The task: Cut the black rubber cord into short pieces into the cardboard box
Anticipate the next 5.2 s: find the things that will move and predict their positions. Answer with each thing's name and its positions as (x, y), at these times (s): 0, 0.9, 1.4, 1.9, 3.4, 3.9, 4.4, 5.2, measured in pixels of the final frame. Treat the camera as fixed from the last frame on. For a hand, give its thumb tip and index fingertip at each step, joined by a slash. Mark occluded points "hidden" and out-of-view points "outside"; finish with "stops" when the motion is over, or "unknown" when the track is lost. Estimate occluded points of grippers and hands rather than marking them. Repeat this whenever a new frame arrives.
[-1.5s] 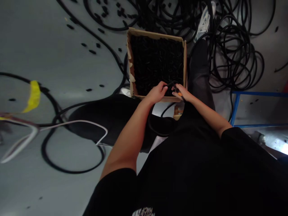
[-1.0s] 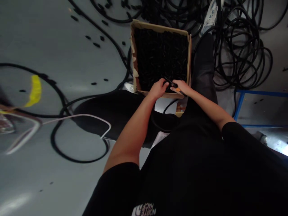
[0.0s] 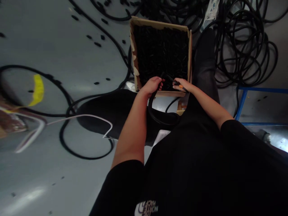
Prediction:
long black rubber cord: (158, 83) (163, 82) (155, 79) (160, 80) (162, 84) (158, 79) (160, 78) (159, 72)
left hand: (163, 77)/(162, 81) (170, 82)/(166, 82) (162, 74)/(160, 75) (169, 82)/(163, 78) (166, 88)/(165, 86) (166, 77)/(163, 74) (170, 78)/(164, 74) (163, 72)/(161, 69)

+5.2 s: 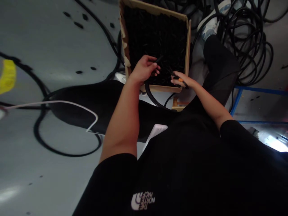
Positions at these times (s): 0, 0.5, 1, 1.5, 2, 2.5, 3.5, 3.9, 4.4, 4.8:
black scissors with orange trim: (176, 78) (170, 72) (172, 74) (175, 88) (175, 89) (177, 83) (172, 77) (173, 78) (172, 72) (174, 75)
long black rubber cord: (153, 65) (156, 68) (153, 70) (135, 52) (164, 62) (154, 59) (157, 70) stops
left hand: (158, 65)/(155, 61) (166, 66)/(161, 63) (157, 66)/(158, 63) (138, 46)/(137, 46) (160, 56)/(160, 63) (159, 55)/(160, 62) (165, 72)/(163, 69) (164, 72)/(162, 68) (166, 70)/(163, 66) (167, 70)/(164, 67)
right hand: (165, 82)/(171, 79) (158, 72)/(165, 72) (160, 77)/(165, 76) (164, 89)/(170, 90) (161, 90)/(169, 90) (167, 81)/(171, 83) (160, 78)/(170, 78) (162, 80)/(168, 78) (161, 74)/(169, 75) (161, 75)/(170, 77)

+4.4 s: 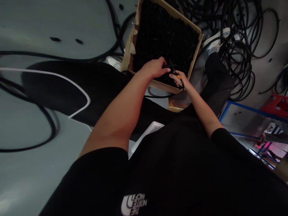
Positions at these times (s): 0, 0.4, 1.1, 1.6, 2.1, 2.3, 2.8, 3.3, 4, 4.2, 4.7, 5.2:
black scissors with orange trim: (176, 74) (177, 77) (176, 79) (177, 78) (180, 79) (178, 79) (178, 80) (178, 80) (182, 77) (182, 76) (182, 77) (179, 76)
long black rubber cord: (164, 67) (163, 68) (166, 68) (165, 72) (163, 66) (164, 66) (166, 70) (168, 74) (168, 70) (167, 68) stops
left hand: (172, 71)/(169, 67) (173, 71)/(170, 68) (174, 72)/(171, 74) (173, 77)/(170, 74) (167, 71)/(166, 69) (171, 72)/(168, 69) (173, 76)/(169, 73) (173, 80)/(171, 76) (173, 76)/(173, 72) (170, 72)/(171, 71) (172, 71)/(173, 69) (174, 73)/(172, 69)
right hand: (165, 73)/(172, 76) (165, 74)/(172, 79) (168, 72)/(166, 79) (164, 77)/(170, 79) (168, 75)/(172, 80) (166, 76)/(169, 78) (167, 84)/(171, 77) (166, 78)/(170, 78) (173, 76)/(175, 75) (172, 74)/(174, 75) (174, 72)/(173, 78) (169, 72)/(171, 73)

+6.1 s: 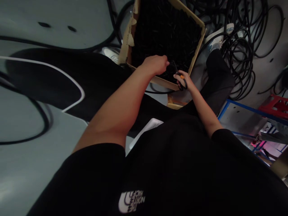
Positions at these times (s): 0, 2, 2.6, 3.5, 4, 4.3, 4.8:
black scissors with orange trim: (179, 75) hidden (179, 68) (180, 73) (179, 69) (179, 76) (177, 71)
long black rubber cord: (166, 63) (163, 54) (168, 59) (168, 63) (162, 59) (163, 58) (167, 63)
left hand: (173, 69)/(171, 64) (169, 52)/(164, 52) (176, 64)/(174, 61) (177, 71)/(174, 63) (178, 62)/(166, 64) (175, 61)/(166, 60) (174, 72)/(171, 65)

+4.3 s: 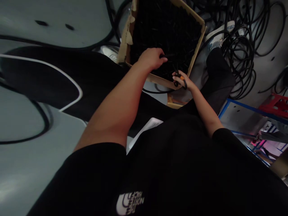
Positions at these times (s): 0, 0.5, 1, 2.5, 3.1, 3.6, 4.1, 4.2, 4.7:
black scissors with orange trim: (179, 75) (177, 70) (180, 73) (181, 68) (179, 77) (178, 79) (176, 75) (175, 74) (165, 60)
long black rubber cord: (162, 56) (166, 62) (162, 58) (169, 64) (167, 61) (169, 74) (170, 78) (170, 79) (171, 73)
left hand: (174, 59)/(165, 58) (174, 70)/(170, 64) (175, 62)/(163, 61) (171, 67)/(172, 65) (167, 63)/(166, 62) (185, 76)/(173, 74) unknown
right hand: (165, 75)/(172, 75) (165, 66)/(172, 70) (167, 71)/(174, 73) (169, 66)/(175, 70) (170, 78)/(174, 77) (168, 71)/(174, 73) (187, 85)/(185, 77) (205, 89)/(204, 83) (216, 89)/(222, 83)

